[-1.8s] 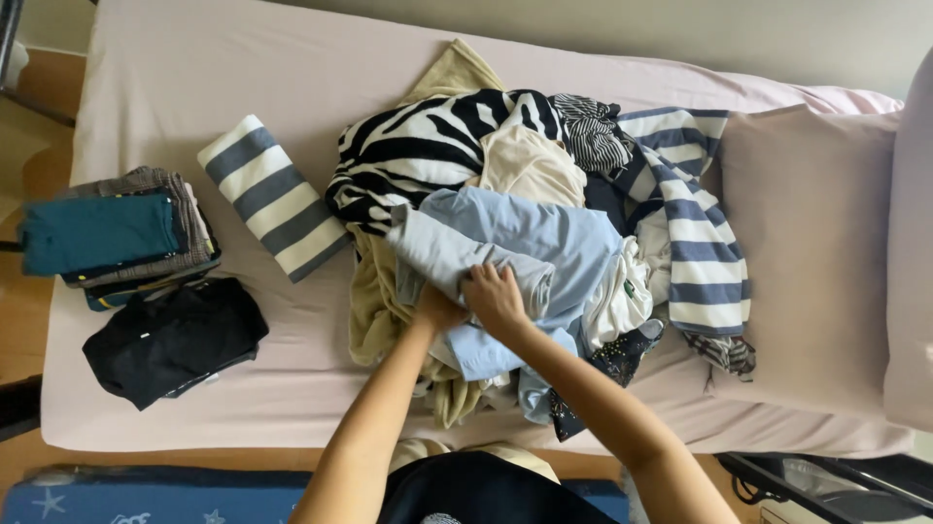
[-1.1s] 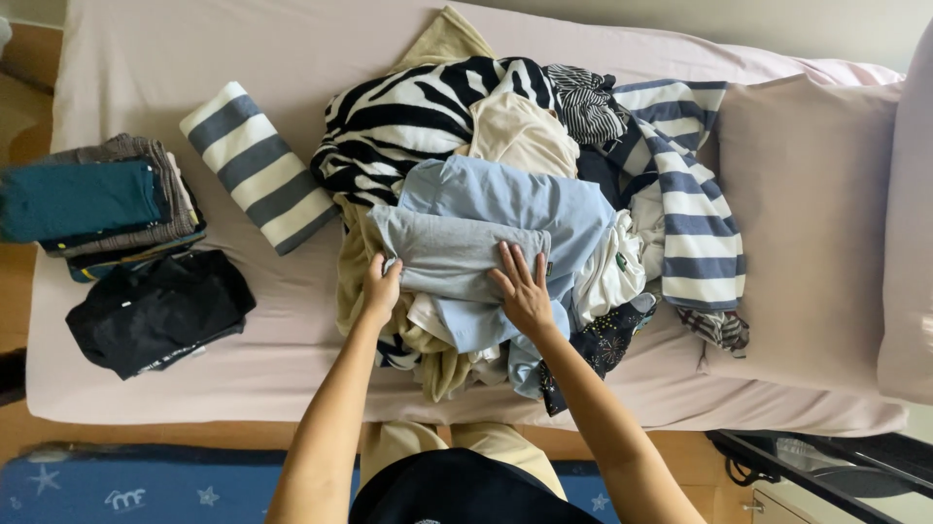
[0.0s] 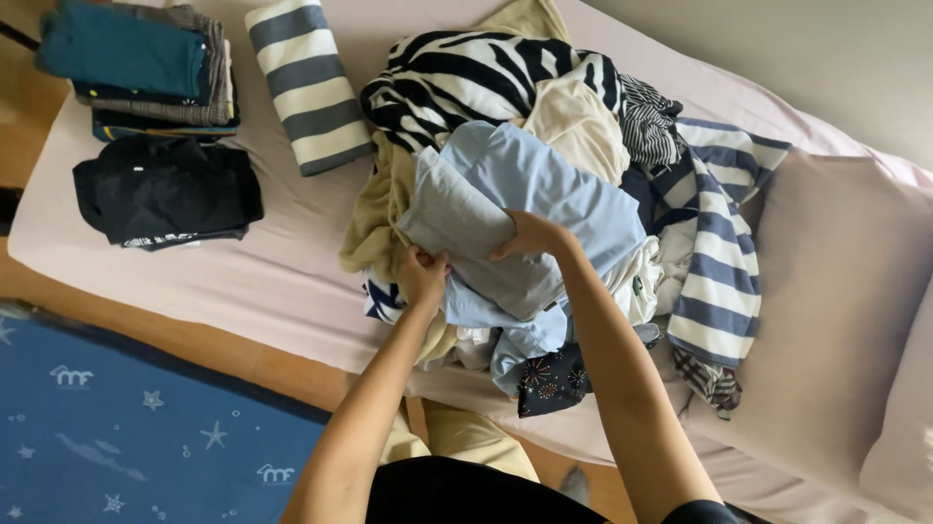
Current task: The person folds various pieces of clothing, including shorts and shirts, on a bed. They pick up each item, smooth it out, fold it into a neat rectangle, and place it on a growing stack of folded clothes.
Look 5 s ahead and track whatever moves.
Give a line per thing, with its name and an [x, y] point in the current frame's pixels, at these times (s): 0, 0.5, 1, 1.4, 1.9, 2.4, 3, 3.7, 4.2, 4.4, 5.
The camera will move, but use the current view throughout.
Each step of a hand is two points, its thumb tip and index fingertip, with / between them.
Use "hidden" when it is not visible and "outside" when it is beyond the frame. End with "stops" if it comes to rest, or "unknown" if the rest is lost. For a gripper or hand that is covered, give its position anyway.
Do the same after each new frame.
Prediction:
folded light gray garment: [478, 237] [367, 216] [205, 182] [211, 126] [122, 159] [136, 151] [116, 149] [90, 133] [104, 118] stops
light blue jacket with orange stripes: [547, 201] [547, 201] [547, 201] [547, 201] [547, 201] [547, 201] [547, 201] [547, 201] [547, 201] [469, 180] [474, 180]
left hand: [445, 252]/[431, 248] [370, 227]/[395, 221] [240, 206]/[264, 200] [270, 180]/[254, 147] [132, 196]/[151, 191] [162, 191]/[176, 198] [132, 177]/[90, 189] [261, 171]/[231, 134] [414, 194]/[405, 155] [428, 204]/[400, 159] [448, 241]/[444, 187]
right hand: [493, 262]/[494, 216] [405, 233]/[407, 202] [323, 231]/[332, 217] [311, 206]/[325, 183] [265, 169]/[265, 141] [176, 202]/[154, 154] [205, 222]/[156, 166] [336, 189]/[330, 156] [463, 232]/[484, 213] [491, 247]/[508, 234] [449, 200]/[443, 192]

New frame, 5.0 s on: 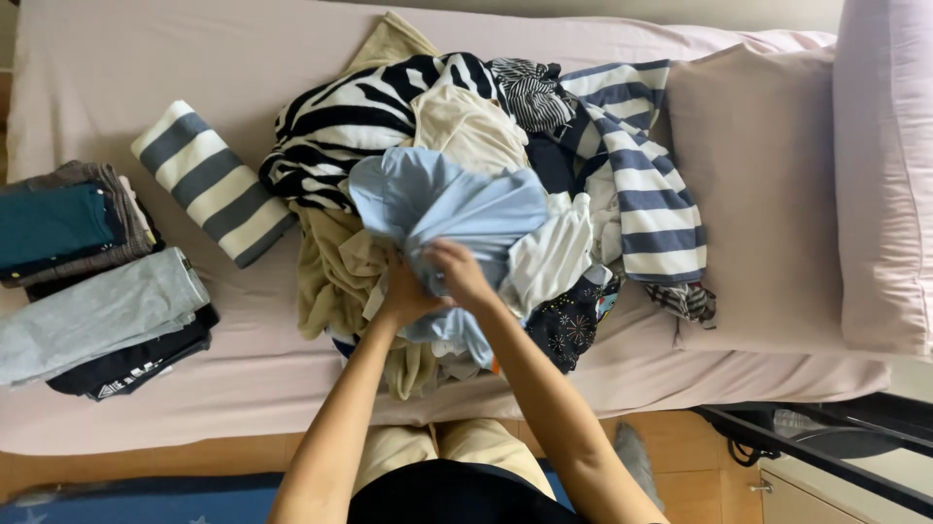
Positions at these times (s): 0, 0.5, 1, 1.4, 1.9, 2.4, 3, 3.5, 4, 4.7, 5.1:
light blue jacket with orange stripes: [449, 226] [416, 182] [388, 189] [390, 216] [347, 248] [376, 196] [405, 195] [422, 174] [419, 191] [400, 192] [435, 166]
left hand: [448, 290]/[423, 242] [347, 159]/[360, 149] [318, 192]/[274, 182] [368, 213]/[364, 209] [242, 244]/[250, 217] [232, 184]/[245, 162] [381, 254]/[331, 237] [350, 223]/[358, 208] [339, 227]/[291, 216] [382, 258]/[384, 252] [230, 176]/[233, 164]
right hand: [434, 254]/[425, 248] [470, 259]/[499, 216] [528, 133]/[519, 101] [428, 259]/[454, 214] [572, 198]/[578, 182] [636, 95]/[693, 50] [506, 247]/[522, 230] [691, 163]/[679, 166] [531, 241]/[538, 247] [508, 192]/[500, 187] [681, 140]/[669, 136]

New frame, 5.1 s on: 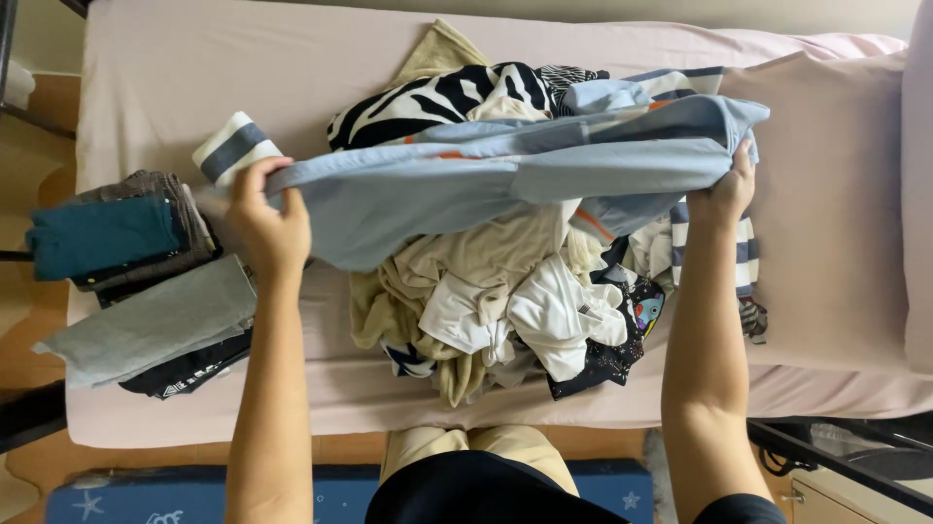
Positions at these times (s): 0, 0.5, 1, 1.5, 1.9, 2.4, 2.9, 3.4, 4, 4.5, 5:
light blue jacket with orange stripes: [488, 175] [503, 199] [501, 198] [500, 194] [495, 195] [493, 181] [495, 228] [493, 224] [499, 220] [496, 225] [485, 204]
left hand: [292, 185]/[296, 173] [418, 257]/[410, 244] [440, 279]/[430, 257] [381, 187]/[371, 169] [362, 237]/[339, 234] [326, 197]/[326, 199] [350, 303]/[342, 304] [374, 252]/[345, 234] [345, 250]/[340, 246] [454, 263]/[449, 239] [531, 285]/[523, 250]
right hand: [733, 147]/[720, 142] [508, 251]/[524, 196] [550, 256]/[546, 240] [662, 213]/[674, 197] [561, 280]/[593, 256] [666, 227]/[660, 231] [589, 324]/[598, 325] [629, 239]/[655, 223] [676, 266]/[671, 264] [613, 295]/[603, 300] [633, 314]/[637, 307]

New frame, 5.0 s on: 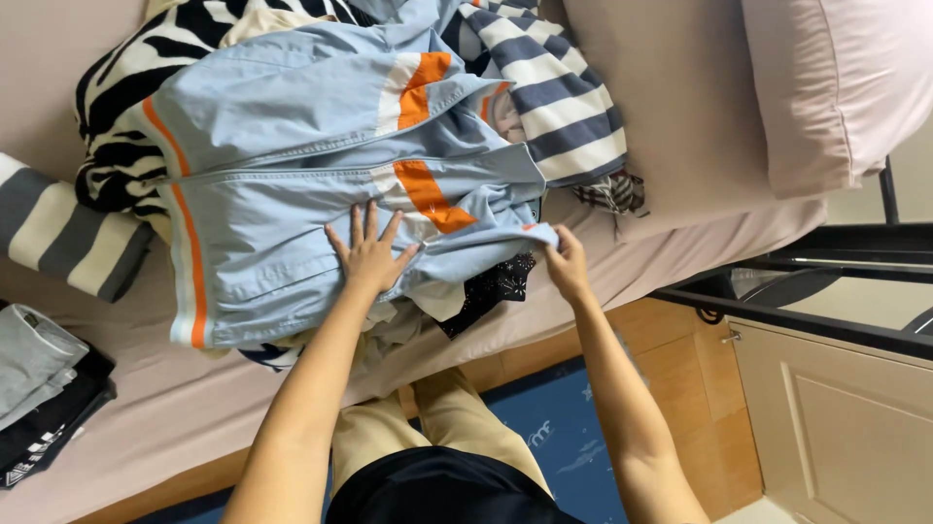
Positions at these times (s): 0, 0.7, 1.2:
left hand: [417, 247]/[399, 211] [416, 241]/[398, 209] [283, 240]/[318, 221]
right hand: [531, 247]/[534, 238] [657, 209]/[626, 193] [372, 197]/[363, 176]

